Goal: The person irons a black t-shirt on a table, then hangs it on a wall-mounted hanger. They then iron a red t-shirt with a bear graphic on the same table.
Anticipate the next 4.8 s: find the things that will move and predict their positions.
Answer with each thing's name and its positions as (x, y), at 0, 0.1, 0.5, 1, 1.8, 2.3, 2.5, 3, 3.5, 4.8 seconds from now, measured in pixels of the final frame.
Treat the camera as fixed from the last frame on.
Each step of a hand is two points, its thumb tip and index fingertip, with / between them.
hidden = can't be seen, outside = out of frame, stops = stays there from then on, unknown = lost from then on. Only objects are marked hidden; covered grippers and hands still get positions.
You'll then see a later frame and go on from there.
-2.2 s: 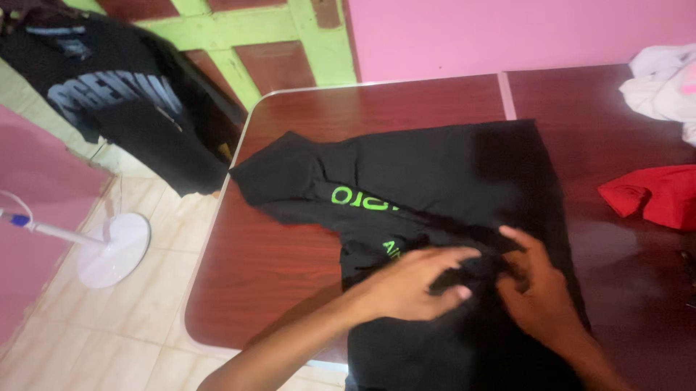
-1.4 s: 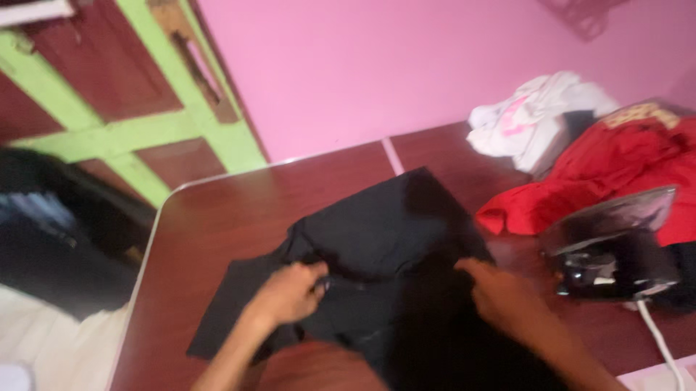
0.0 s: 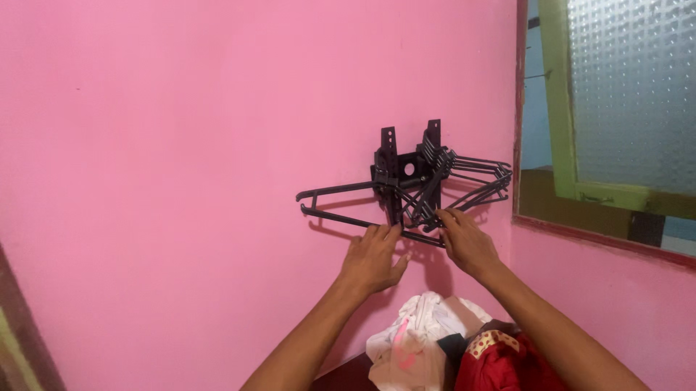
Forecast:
black plastic hanger: hidden hidden hidden (452, 161) (354, 290) outside outside outside outside outside
left hand: (403, 260)/(396, 224) (413, 248)/(409, 216) (424, 215)/(420, 203) (416, 210)/(411, 202) outside outside outside outside outside unknown
right hand: (441, 231)/(440, 211) (438, 224)/(438, 208) (436, 214)/(431, 202) (432, 207)/(426, 196) (387, 265)/(403, 221) outside outside outside outside outside

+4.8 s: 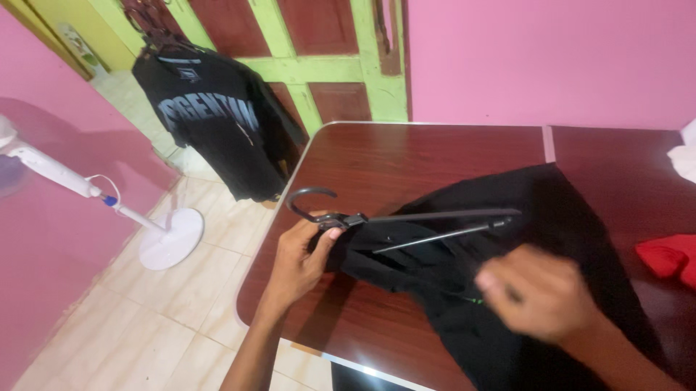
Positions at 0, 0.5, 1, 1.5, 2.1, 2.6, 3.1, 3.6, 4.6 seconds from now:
black t-shirt with green logo: (489, 266) (469, 287) (343, 265) (232, 320) (136, 239) outside outside (4, 219) (54, 110)
black plastic hanger: (364, 230) (318, 235) (200, 187) (177, 250) (129, 197) outside outside (40, 196) (92, 112)
left hand: (338, 228)/(340, 222) (283, 244)/(282, 230) (188, 192)/(163, 187) (148, 247)/(111, 240) (89, 218)/(80, 217) outside outside outside (66, 112)/(54, 108)
right hand: (477, 278)/(481, 263) (504, 254)/(513, 231) (375, 219)/(389, 151) (273, 226)/(280, 216) (203, 175)/(212, 167) (58, 129)/(59, 113) (2, 179)/(18, 163) (103, 165)/(116, 165) (131, 114)/(141, 112)

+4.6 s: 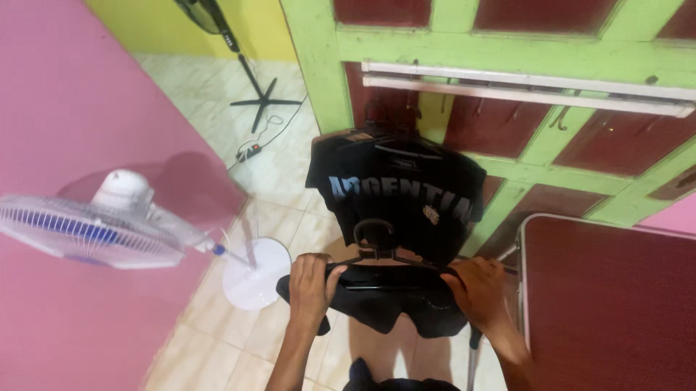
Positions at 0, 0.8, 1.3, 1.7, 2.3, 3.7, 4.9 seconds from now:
black t-shirt with green logo: (386, 302) (400, 269) (402, 249) (407, 254) (410, 246) (382, 195) (382, 195)
black plastic hanger: (381, 264) (403, 182) (406, 168) (405, 169) (413, 163) hidden hidden
left hand: (346, 266)/(330, 259) (375, 176)/(364, 174) (378, 160)/(367, 159) (379, 163)/(370, 160) (378, 163)/(373, 149) (539, 301)/(557, 268) outside
right hand: (444, 275)/(450, 267) (453, 204)/(460, 202) (446, 185)/(454, 182) (445, 186)/(455, 181) (449, 183)/(466, 173) (573, 348)/(619, 349) outside

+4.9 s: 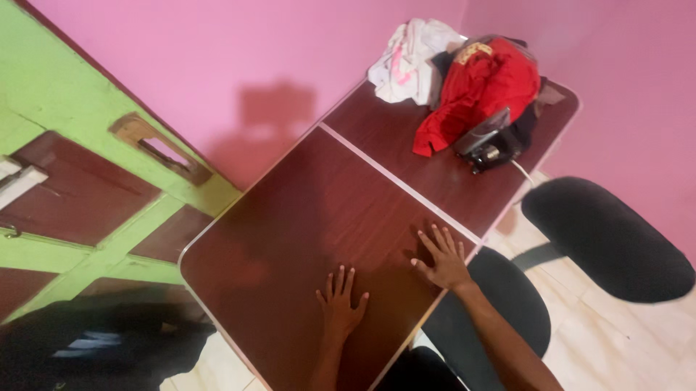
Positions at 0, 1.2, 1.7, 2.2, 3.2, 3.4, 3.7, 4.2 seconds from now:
red t-shirt with bear graphic: (484, 87) (484, 87) (484, 87) (484, 87) (483, 69) (481, 69) (468, 74) (471, 73)
black clothes iron: (489, 141) (489, 141) (489, 141) (489, 141) (494, 125) stops
left hand: (366, 296)/(349, 271) (390, 281)/(363, 257) (380, 278)/(367, 262) (418, 224)/(393, 207) (420, 115)/(420, 108) (409, 111)/(409, 106) (378, 105)/(376, 99) (471, 72)/(470, 43)
right hand: (411, 262)/(420, 232) (424, 242)/(426, 216) (430, 243)/(435, 219) (442, 220)/(436, 206) (491, 142)/(502, 130) (490, 143)/(493, 137) stops

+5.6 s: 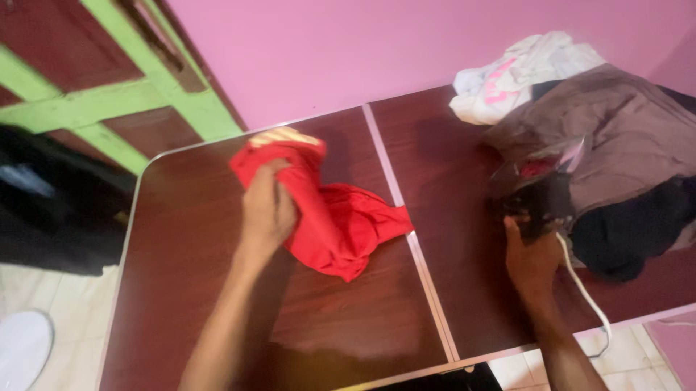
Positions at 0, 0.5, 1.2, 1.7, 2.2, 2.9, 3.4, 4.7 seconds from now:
red t-shirt with bear graphic: (315, 212) (319, 229) (335, 196) (307, 159) (277, 165) (261, 237) (336, 296) (304, 247)
black clothes iron: (535, 190) (495, 164) (455, 170) stops
left hand: (281, 179)/(286, 162) (343, 205)/(348, 190) (212, 163)/(190, 151) (148, 154)/(125, 124) (113, 150)/(75, 135) (163, 288)/(177, 236) (273, 324)/(278, 267) (173, 281)/(187, 243)
right hand: (509, 221)/(519, 220) (471, 193)/(512, 178) (375, 166)/(374, 167) (348, 49)/(357, 23) (332, 108)/(346, 91) (352, 264)/(345, 239) (361, 236)/(331, 217) (446, 209)/(427, 184)

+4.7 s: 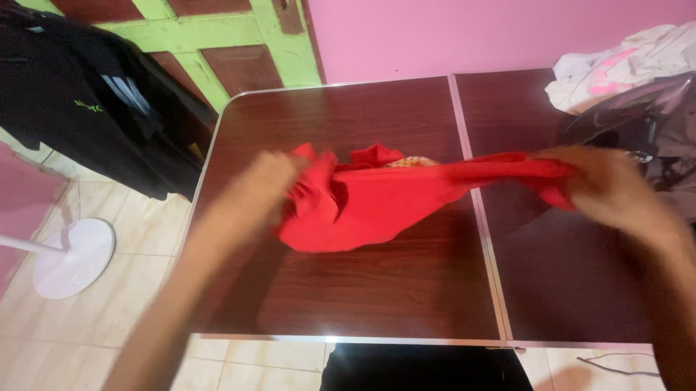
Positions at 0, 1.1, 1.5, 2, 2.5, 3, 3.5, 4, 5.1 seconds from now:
red t-shirt with bear graphic: (386, 201) (344, 9) (395, 191) (395, 205) (392, 214) (401, 206) (399, 206) (397, 206) (392, 206)
left hand: (281, 200)/(304, 165) (102, 28)/outside (244, 298)/(262, 264) (342, 240)/(334, 203) (358, 209)/(343, 175) (340, 121)/(317, 100) (350, 123)/(327, 100) (352, 170)/(331, 140) (324, 303)/(311, 275)
right hand: (560, 184)/(541, 157) (578, 82)/(575, 51) (541, 238)/(530, 210) (466, 244)/(470, 198) (452, 192)/(459, 154) (466, 130)/(486, 106) (480, 125)/(495, 118) (462, 165)/(483, 131) (408, 291)/(404, 243)

